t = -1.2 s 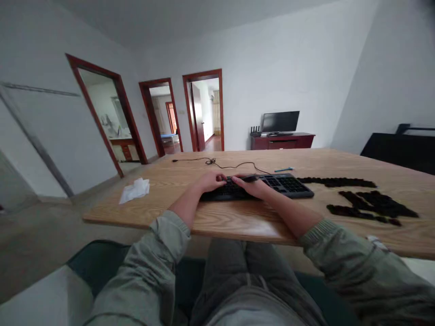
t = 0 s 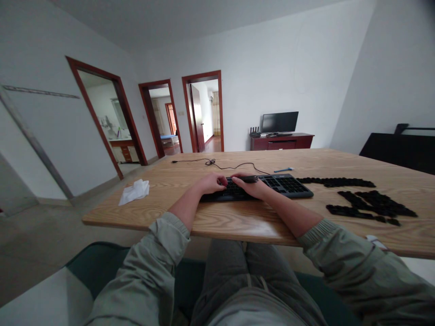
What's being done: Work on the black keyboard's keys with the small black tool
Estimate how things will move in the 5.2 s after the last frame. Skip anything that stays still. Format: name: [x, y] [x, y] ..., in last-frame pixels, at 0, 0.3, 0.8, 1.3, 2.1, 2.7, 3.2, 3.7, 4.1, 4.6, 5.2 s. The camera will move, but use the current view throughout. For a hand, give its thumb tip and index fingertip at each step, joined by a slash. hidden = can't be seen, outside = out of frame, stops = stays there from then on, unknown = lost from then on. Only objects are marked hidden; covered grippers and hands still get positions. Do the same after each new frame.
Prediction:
small black pen-shaped tool: [247, 179] [247, 179] [246, 180] [233, 178] [232, 183] [236, 174] [234, 181] [234, 185] stops
right hand: [233, 179]/[230, 181] [233, 179]/[230, 181] [232, 180]/[229, 182] [223, 178]/[221, 179] [230, 186]/[225, 184] [227, 178]/[225, 172] [231, 184]/[224, 178] [234, 186]/[228, 185] stops

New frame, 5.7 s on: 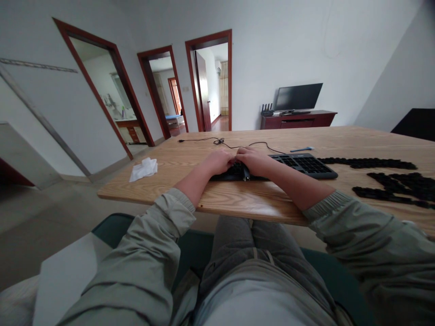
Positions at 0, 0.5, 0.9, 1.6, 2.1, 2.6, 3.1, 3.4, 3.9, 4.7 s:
small black pen-shaped tool: [245, 172] [249, 175] [247, 172] [245, 162] [236, 149] [237, 144] [239, 145] [240, 146] [249, 150] [251, 151]
left hand: [232, 164]/[232, 166] [234, 165]/[234, 164] [237, 162]/[233, 149] [241, 161]/[245, 156] [238, 153]/[236, 148] [238, 150]/[240, 142] [239, 152]/[242, 142] [240, 152]/[243, 143] [233, 158]/[232, 152] [232, 165]/[232, 165]
right hand: [243, 164]/[236, 164] [242, 163]/[234, 164] [241, 162]/[234, 160] [241, 161]/[236, 140] [237, 161]/[236, 162] [234, 159]/[234, 161] [235, 159]/[234, 161] [235, 161]/[235, 164] [237, 157]/[236, 157] [241, 161]/[235, 161]

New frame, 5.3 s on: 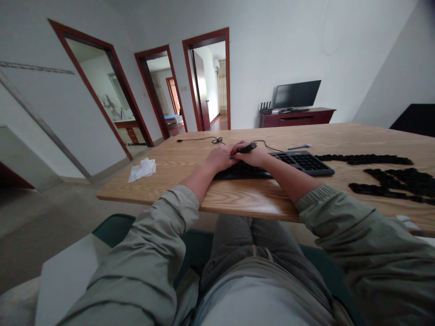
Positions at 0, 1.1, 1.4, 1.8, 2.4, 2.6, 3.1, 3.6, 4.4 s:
small black pen-shaped tool: [247, 149] [234, 141] [232, 141] [231, 140] [231, 140] [232, 140] [231, 139] [231, 139] [230, 135]
left hand: [237, 159]/[238, 147] [233, 151]/[228, 151] [233, 150]/[227, 151] [233, 150]/[227, 152] [233, 149]/[228, 151] [233, 149]/[228, 151] [232, 149]/[228, 151] [232, 148]/[229, 151] [230, 144]/[228, 147]
right hand: [235, 157]/[233, 157] [234, 168]/[228, 162] [234, 168]/[228, 162] [235, 167]/[227, 161] [235, 166]/[227, 162] [235, 166]/[227, 162] [232, 162]/[229, 164] stops

